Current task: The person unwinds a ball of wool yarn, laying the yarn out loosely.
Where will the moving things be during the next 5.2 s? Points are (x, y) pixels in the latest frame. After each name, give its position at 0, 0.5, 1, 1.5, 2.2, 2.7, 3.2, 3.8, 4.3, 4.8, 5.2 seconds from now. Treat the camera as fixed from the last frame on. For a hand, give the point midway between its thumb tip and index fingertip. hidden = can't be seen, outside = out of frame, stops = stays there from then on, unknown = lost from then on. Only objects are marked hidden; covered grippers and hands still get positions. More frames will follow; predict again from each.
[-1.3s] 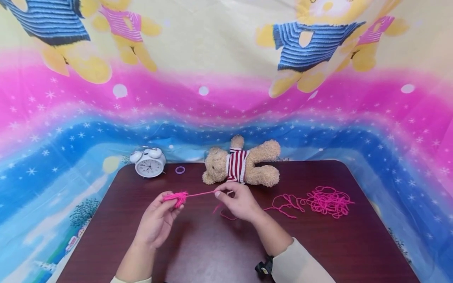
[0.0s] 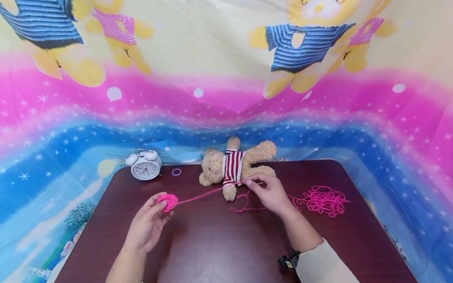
pink wool yarn: (168, 203) (164, 203) (159, 206) (159, 205) (151, 206) (149, 205) (146, 206) (138, 209) (120, 215) (127, 213) (135, 210)
left hand: (163, 197) (159, 197) (155, 199) (152, 201) (145, 201) (142, 201) (138, 202) (130, 205) (114, 209) (119, 208) (127, 206)
right hand: (243, 182) (259, 177) (274, 173) (291, 171) (320, 173) (336, 175) (349, 178) (363, 180) (365, 180) (356, 183) (342, 184)

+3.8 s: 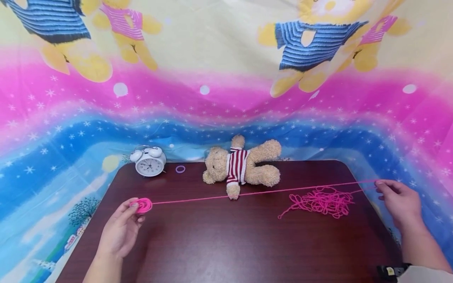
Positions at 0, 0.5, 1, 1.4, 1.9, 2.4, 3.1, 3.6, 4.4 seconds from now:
pink wool yarn: (142, 205) (125, 211) (132, 210) (139, 207) (147, 205) (151, 204) (160, 203) (168, 200) (184, 198)
left hand: (135, 201) (119, 205) (124, 204) (132, 202) (138, 201) (143, 200) (153, 198) (160, 196) (176, 193)
right hand: (369, 181) (372, 182) (363, 184) (348, 185) (328, 187) (320, 188) (299, 185) (278, 186) (245, 192)

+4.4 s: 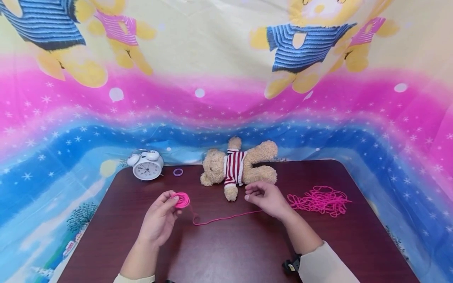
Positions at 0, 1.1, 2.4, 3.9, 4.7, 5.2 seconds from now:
pink wool yarn: (181, 200) (198, 200) (190, 202) (182, 202) (172, 205) (166, 206)
left hand: (174, 196) (190, 195) (183, 197) (173, 198) (166, 199) (163, 198)
right hand: (242, 193) (202, 206) (233, 187) (286, 174) (316, 175) (331, 176)

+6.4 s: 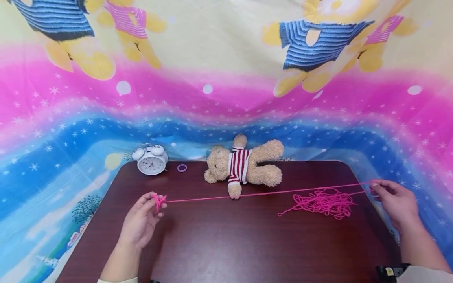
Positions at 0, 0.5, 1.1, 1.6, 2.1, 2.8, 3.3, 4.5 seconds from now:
pink wool yarn: (159, 203) (145, 206) (132, 204) (139, 204) (145, 203) (149, 203) (154, 201) (170, 199)
left hand: (154, 196) (141, 197) (130, 195) (136, 194) (142, 194) (147, 194) (152, 193) (167, 189)
right hand: (364, 184) (368, 184) (374, 182) (354, 189) (347, 190) (339, 184) (318, 182) (267, 187)

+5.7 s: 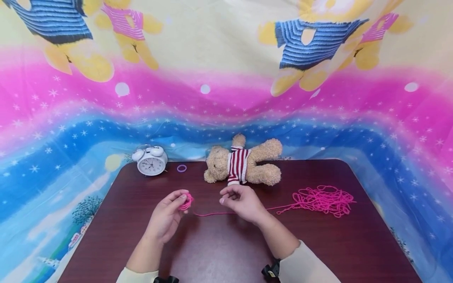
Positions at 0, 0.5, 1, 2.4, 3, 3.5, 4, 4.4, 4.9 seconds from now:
pink wool yarn: (185, 201) (193, 204) (197, 205) (193, 197) (193, 196) (184, 201) (276, 201) (303, 198) (312, 199)
left hand: (184, 194) (192, 195) (196, 197) (184, 196) (177, 196) (172, 197) (169, 197) (160, 197) (155, 198)
right hand: (217, 198) (204, 202) (200, 202) (239, 185) (261, 180) (278, 180) (296, 177) (315, 176) (337, 175)

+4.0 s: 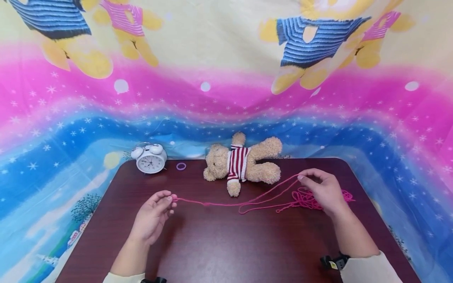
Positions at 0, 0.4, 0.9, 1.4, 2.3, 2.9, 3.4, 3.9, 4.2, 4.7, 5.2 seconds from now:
pink wool yarn: (276, 200) (303, 197) (312, 197) (314, 197) (315, 198) (317, 198) (309, 199) (320, 197) stops
left hand: (168, 196) (160, 195) (155, 197) (157, 197) (201, 198) (245, 191) (273, 196) (280, 199) (278, 202) (272, 203) (259, 198)
right hand: (296, 176) (314, 175) (336, 174) (354, 174) (360, 178) (340, 178) (319, 185) (297, 194) (288, 201) stops

